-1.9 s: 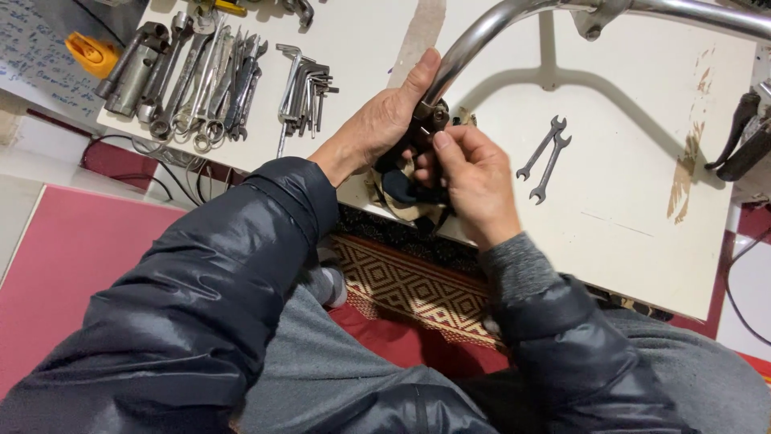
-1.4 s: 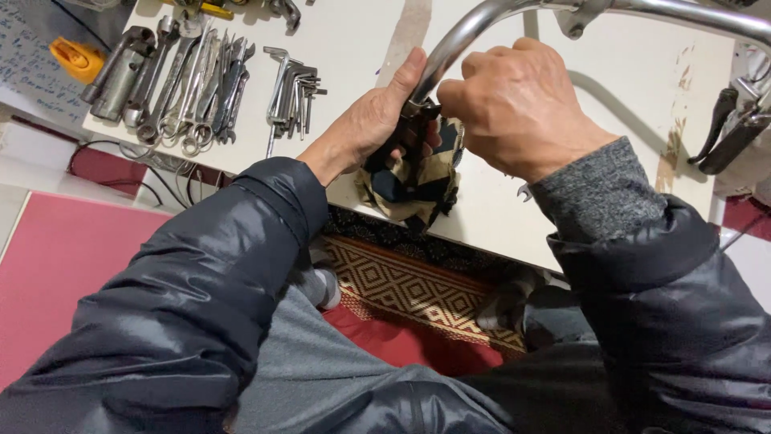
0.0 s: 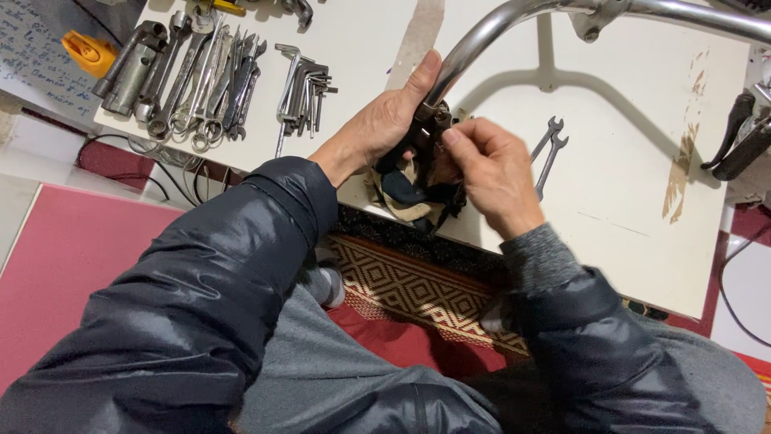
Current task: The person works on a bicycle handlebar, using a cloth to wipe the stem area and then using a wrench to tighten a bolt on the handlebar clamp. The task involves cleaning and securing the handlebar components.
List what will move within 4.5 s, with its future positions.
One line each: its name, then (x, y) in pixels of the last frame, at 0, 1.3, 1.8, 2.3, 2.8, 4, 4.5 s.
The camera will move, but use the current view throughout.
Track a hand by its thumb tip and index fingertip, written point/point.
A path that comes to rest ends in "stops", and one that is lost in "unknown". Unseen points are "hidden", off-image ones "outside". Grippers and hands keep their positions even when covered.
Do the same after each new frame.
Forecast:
chrome bicycle handlebar with black grips: (494, 23) (498, 24) (505, 26) (511, 18) (526, 24) (532, 17) (548, 15)
dark open-ended wrench: (458, 142) (465, 138) (454, 149) (474, 146) (471, 127) (501, 160) (501, 157)
left hand: (423, 65)/(434, 135) (428, 64)/(459, 112) (440, 74)/(423, 131) (452, 76)/(458, 60) (463, 98)/(472, 106) (476, 80)/(488, 89) (482, 90)/(502, 79)
right hand: (450, 139)/(444, 145) (430, 161)/(438, 154) (431, 163)/(435, 153) (451, 160)/(447, 145) (458, 150)/(461, 142) (472, 158)/(468, 145) (467, 156)/(469, 148)

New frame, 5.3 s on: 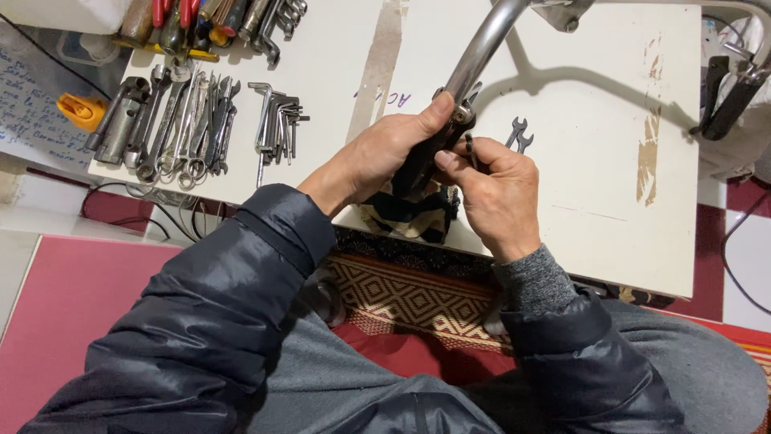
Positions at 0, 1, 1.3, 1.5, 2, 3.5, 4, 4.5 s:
chrome bicycle handlebar with black grips: (502, 17) outside outside outside (592, 13) outside outside outside
dark open-ended wrench: (471, 153) (513, 154) (538, 134) (523, 168) (564, 165) (558, 125) (442, 150) (441, 151)
left hand: (444, 95)/(448, 147) (456, 80)/(501, 109) (453, 80)/(510, 108) (466, 80)/(522, 117) (497, 102)/(531, 146) (378, 97)/(430, 109) (380, 70)/(413, 106) (395, 72)/(428, 115)
right hand: (442, 155)/(443, 157) (524, 150)/(500, 151) (542, 134)/(530, 126) (523, 138)/(511, 140) (555, 149)/(549, 146) (557, 111)/(549, 113) (436, 127)/(427, 132) (438, 119)/(432, 129)

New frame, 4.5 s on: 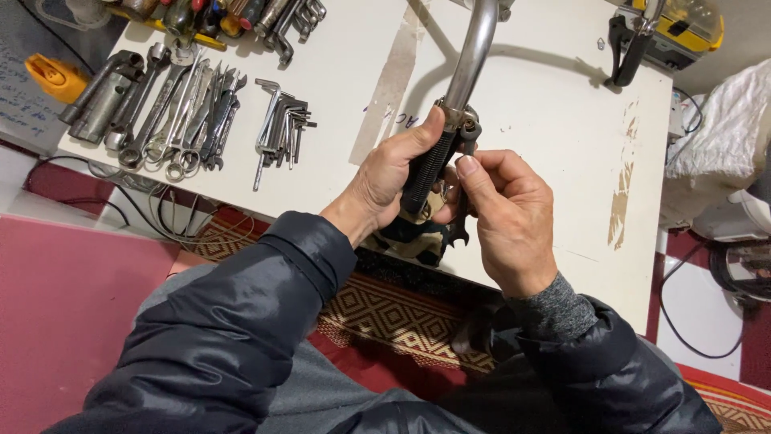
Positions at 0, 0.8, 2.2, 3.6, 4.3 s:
chrome bicycle handlebar with black grips: (482, 27) (484, 33) (476, 36) (479, 38) (479, 43)
dark open-ended wrench: (464, 188) (470, 182) (468, 190) (488, 187) (491, 165)
left hand: (436, 106)/(455, 149) (440, 108)/(453, 143) (425, 102)/(461, 135) (430, 108)/(468, 135) (433, 105)/(462, 139)
right hand: (468, 158)/(458, 164) (467, 154)/(463, 164) (474, 169)/(455, 178) (480, 176)/(462, 175) (487, 161)/(489, 160)

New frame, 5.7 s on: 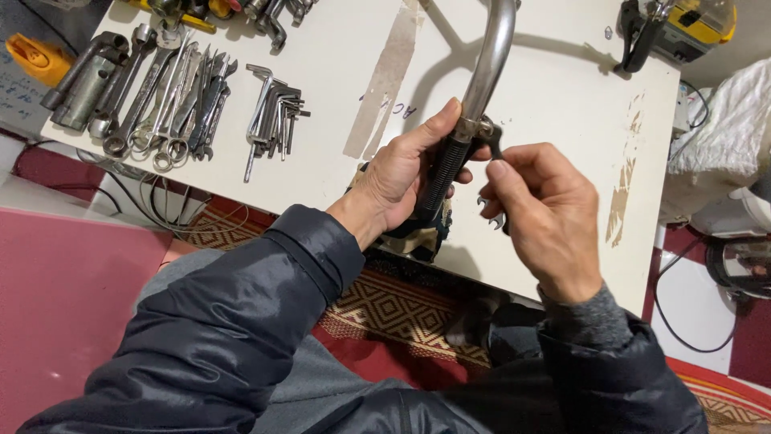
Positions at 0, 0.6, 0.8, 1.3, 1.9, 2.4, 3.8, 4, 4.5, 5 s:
dark open-ended wrench: (500, 178) (464, 190) (495, 179) (535, 128) (484, 182) (455, 196) (525, 155) (497, 188) (468, 194) (517, 162)
right hand: (495, 170)/(492, 166) (473, 171)/(469, 173) (491, 170)/(486, 170) (529, 133)/(527, 133) (485, 173)/(480, 169) (469, 166)/(465, 174) (523, 165)/(516, 163) (492, 180)/(489, 172) (476, 175)/(474, 177) (509, 164)/(505, 164)

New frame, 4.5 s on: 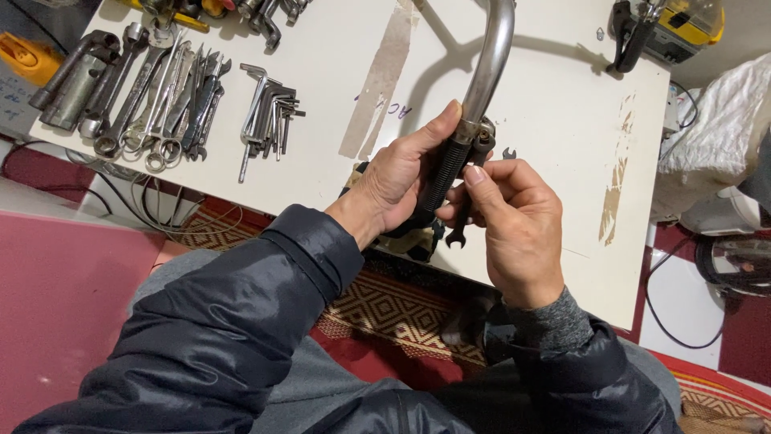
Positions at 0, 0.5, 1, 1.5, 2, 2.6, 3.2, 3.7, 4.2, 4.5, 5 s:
dark open-ended wrench: (467, 195) (516, 163) (551, 155) (551, 138) (555, 160) (529, 176) (552, 135) (548, 170) (531, 182) (518, 184) (558, 145)
left hand: (449, 107)/(484, 148) (451, 111)/(485, 143) (455, 108)/(492, 141) (450, 110)/(484, 141) (453, 112)/(483, 142) (452, 105)/(479, 143) (454, 107)/(483, 144) (458, 110)/(486, 141) (459, 107)/(470, 97) stops
right hand: (475, 177)/(473, 178) (507, 165)/(503, 165) (568, 156)/(563, 144) (590, 117)/(560, 124) (573, 150)/(579, 121) (555, 179)/(555, 168) (585, 138)/(575, 134) (576, 164)/(566, 161) (555, 186)/(546, 183) (538, 190)/(526, 202) (606, 140)/(596, 154)

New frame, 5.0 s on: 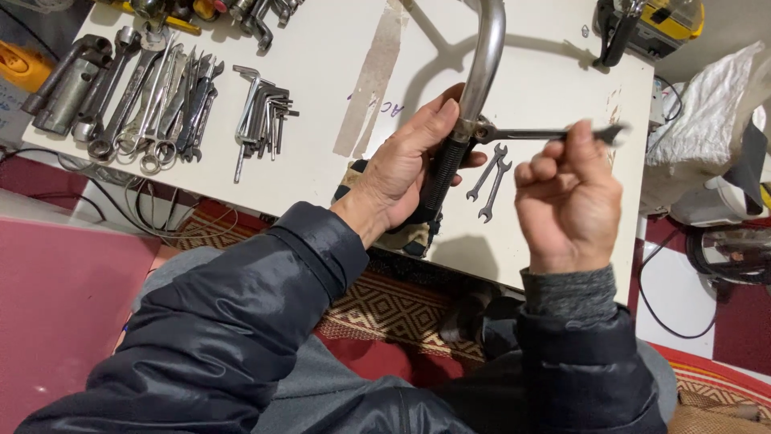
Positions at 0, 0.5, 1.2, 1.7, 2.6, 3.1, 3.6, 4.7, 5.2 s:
dark open-ended wrench: (549, 134) (584, 118) (537, 164) (547, 109) (556, 173) (530, 182) (540, 155) (514, 183) (555, 128)
left hand: (451, 102)/(462, 84) (451, 109)/(474, 87) (452, 108)/(474, 87) (451, 110)/(471, 90) (455, 107)/(476, 87) stops
right hand: (596, 127)/(586, 140) (629, 96)/(615, 106) (572, 171)/(559, 163) (570, 86)/(564, 85) (558, 170)/(563, 156) (533, 182)/(538, 162) (546, 152)/(545, 131) (526, 185)/(516, 165) (552, 108)/(540, 101)

